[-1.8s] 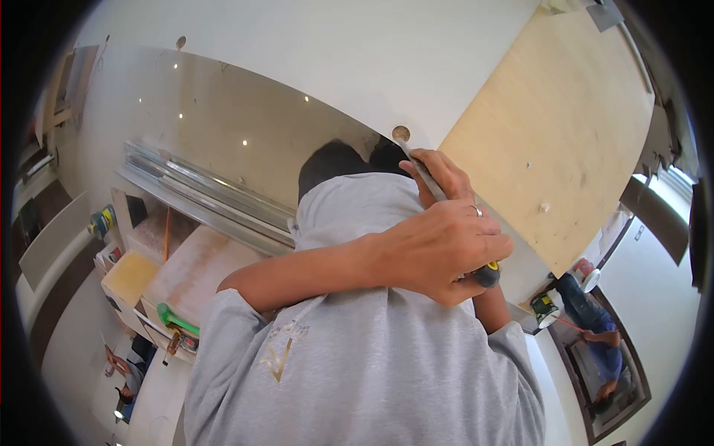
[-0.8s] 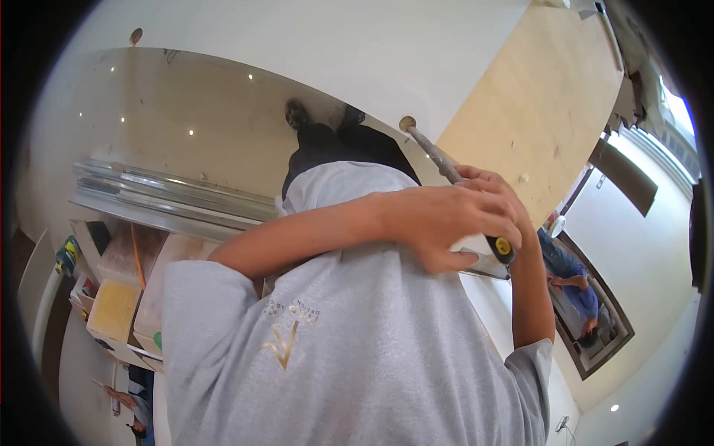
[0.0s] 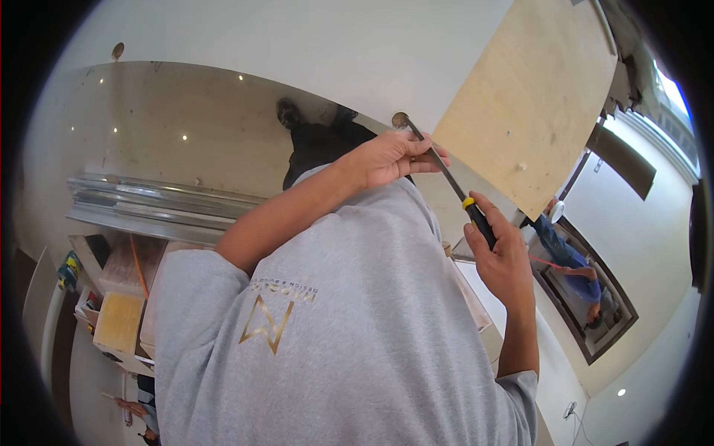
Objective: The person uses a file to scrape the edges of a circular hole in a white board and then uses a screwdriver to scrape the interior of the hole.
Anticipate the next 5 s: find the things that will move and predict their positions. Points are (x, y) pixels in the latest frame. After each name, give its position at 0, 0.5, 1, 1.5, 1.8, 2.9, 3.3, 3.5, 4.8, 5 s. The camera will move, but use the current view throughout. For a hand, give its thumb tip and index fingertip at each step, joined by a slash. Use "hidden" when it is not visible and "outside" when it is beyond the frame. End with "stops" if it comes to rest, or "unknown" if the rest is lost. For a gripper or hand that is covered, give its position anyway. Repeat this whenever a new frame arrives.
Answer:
metal file with black and yellow handle: (452, 183) (460, 162) (462, 158) (460, 147) (462, 149) (459, 144) (461, 150) (463, 151) (476, 181) (463, 188)
left hand: (430, 137)/(435, 140) (427, 125)/(438, 132) (425, 125)/(438, 129) (420, 122)/(437, 126) (425, 121)/(438, 127) (422, 121)/(435, 124) (425, 123)/(435, 128) (428, 120)/(440, 129) (468, 181)/(470, 179) (449, 185)/(459, 187)
right hand: (468, 229)/(475, 193) (489, 199)/(489, 178) (494, 193)/(492, 176) (493, 179)/(494, 164) (494, 178)/(498, 166) (493, 174)/(495, 162) (492, 178)/(495, 170) (493, 183)/(497, 175) (507, 208)/(510, 194) (487, 218)/(482, 201)

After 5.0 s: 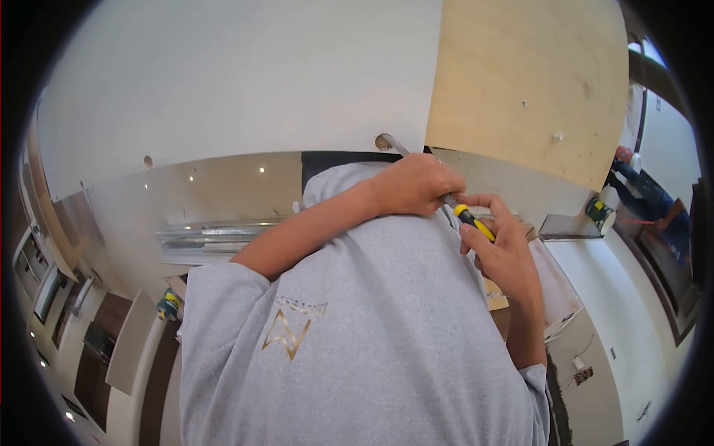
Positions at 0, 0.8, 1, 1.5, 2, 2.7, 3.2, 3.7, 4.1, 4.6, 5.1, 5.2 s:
metal file with black and yellow handle: (446, 197) (385, 195) (380, 190) (364, 179) (356, 175) (358, 173) (352, 184) (344, 188) (344, 201) (356, 210) (365, 199) (369, 190)
left hand: (439, 195)/(450, 194) (394, 204)/(376, 191) (403, 204)/(378, 188) (401, 204)/(367, 186) (395, 194)/(366, 178) (394, 196)/(365, 180) (385, 201)/(356, 186) (378, 203)/(352, 185) (368, 219)/(345, 200) (376, 223)/(351, 204) (377, 214)/(366, 200) (380, 207)/(371, 195)
right hand: (465, 230)/(467, 209) (360, 223)/(380, 205) (355, 215)/(376, 198) (318, 188)/(361, 173) (300, 182)/(356, 172) (301, 177)/(351, 166) (295, 214)/(352, 189) (296, 223)/(352, 194) (303, 242)/(353, 199) (323, 259)/(362, 207) (328, 238)/(368, 204) (330, 225)/(365, 197)

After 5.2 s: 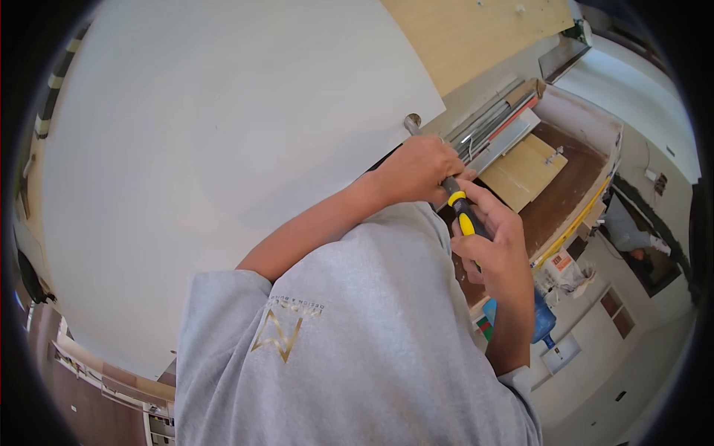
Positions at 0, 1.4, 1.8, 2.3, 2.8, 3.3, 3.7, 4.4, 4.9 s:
metal file with black and yellow handle: (450, 185) (451, 195) (463, 190) (468, 185) (464, 184) (462, 189) (466, 185) (469, 174) (475, 174)
left hand: (460, 187)/(446, 183) (468, 190)/(440, 190) (476, 192)/(456, 188) (472, 183)/(462, 181) (465, 183)/(453, 184) (473, 183)/(451, 186) (466, 188)/(459, 183) (460, 174)/(473, 175) (469, 175)/(474, 173)
right hand: (460, 244)/(455, 195) (476, 251)/(462, 194) (494, 243)/(474, 192) (506, 235)/(480, 191) (497, 237)/(474, 193) (485, 232)/(479, 194) (488, 219)/(479, 195) (500, 207)/(487, 186) (501, 203)/(491, 182)

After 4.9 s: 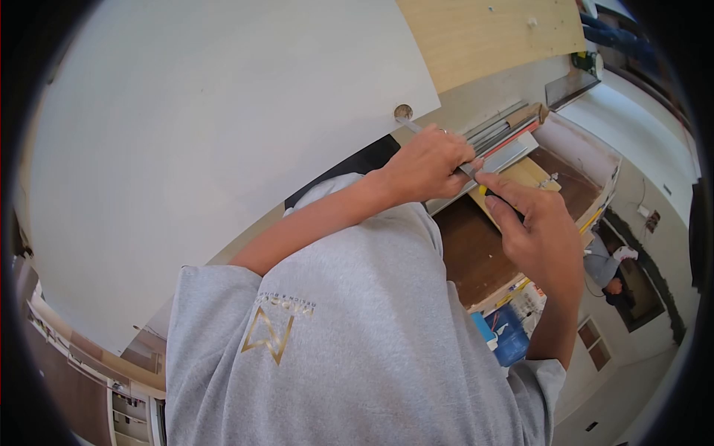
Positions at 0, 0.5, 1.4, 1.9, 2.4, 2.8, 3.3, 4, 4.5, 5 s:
left hand: (459, 172)/(465, 170) (457, 175)/(468, 171) (459, 166)/(463, 161) (460, 171)/(462, 165) (458, 168)/(457, 165) (461, 167)/(460, 163) (461, 162)/(460, 158) (472, 180)/(458, 169) (467, 182)/(466, 172) (464, 173)/(454, 164)
right hand: (493, 199)/(482, 175) (498, 199)/(488, 180) (501, 184)/(492, 167) (499, 197)/(486, 175) (501, 200)/(488, 175) (506, 199)/(491, 175) (507, 196)/(489, 169) (505, 203)/(494, 175) stops

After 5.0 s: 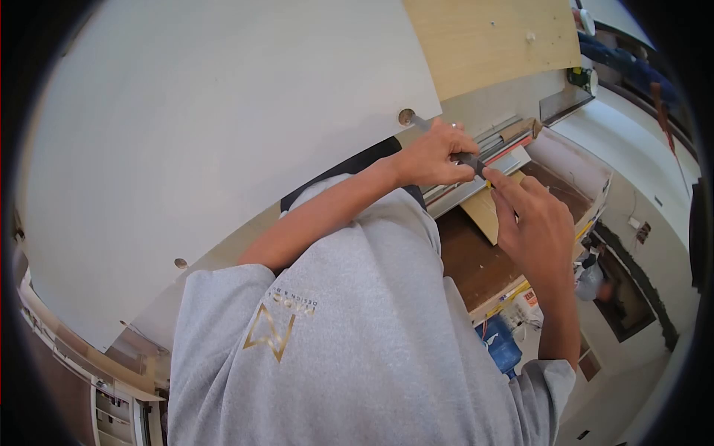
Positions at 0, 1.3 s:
right hand: (501, 196)/(492, 172) (513, 181)/(505, 155)

